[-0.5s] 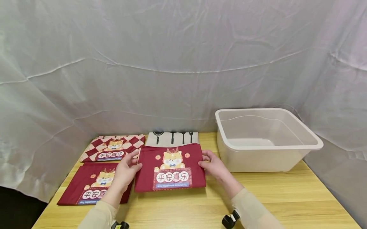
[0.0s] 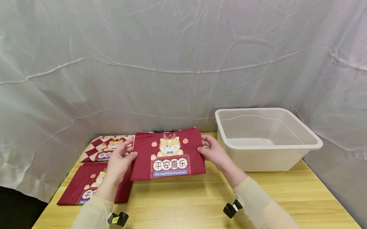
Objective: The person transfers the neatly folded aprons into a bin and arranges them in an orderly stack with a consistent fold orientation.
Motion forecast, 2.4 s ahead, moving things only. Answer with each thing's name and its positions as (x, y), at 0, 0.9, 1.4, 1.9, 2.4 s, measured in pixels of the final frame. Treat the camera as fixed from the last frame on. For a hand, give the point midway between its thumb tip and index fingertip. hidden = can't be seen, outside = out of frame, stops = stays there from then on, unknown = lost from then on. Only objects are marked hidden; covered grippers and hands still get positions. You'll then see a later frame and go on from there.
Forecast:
right hand: (199, 144) (200, 140) (200, 139) stops

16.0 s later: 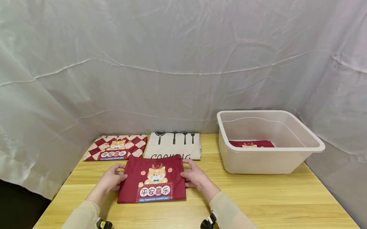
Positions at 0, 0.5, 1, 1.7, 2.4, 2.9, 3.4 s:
red folded apron with cartoon dog print: (154, 179) (157, 170) (158, 168) (158, 166) (159, 165) (160, 164) hidden
left hand: (128, 172) (130, 164) (130, 162) (130, 161) (130, 159) (131, 158) unknown
right hand: (182, 168) (187, 160) (189, 158) (189, 156) stops

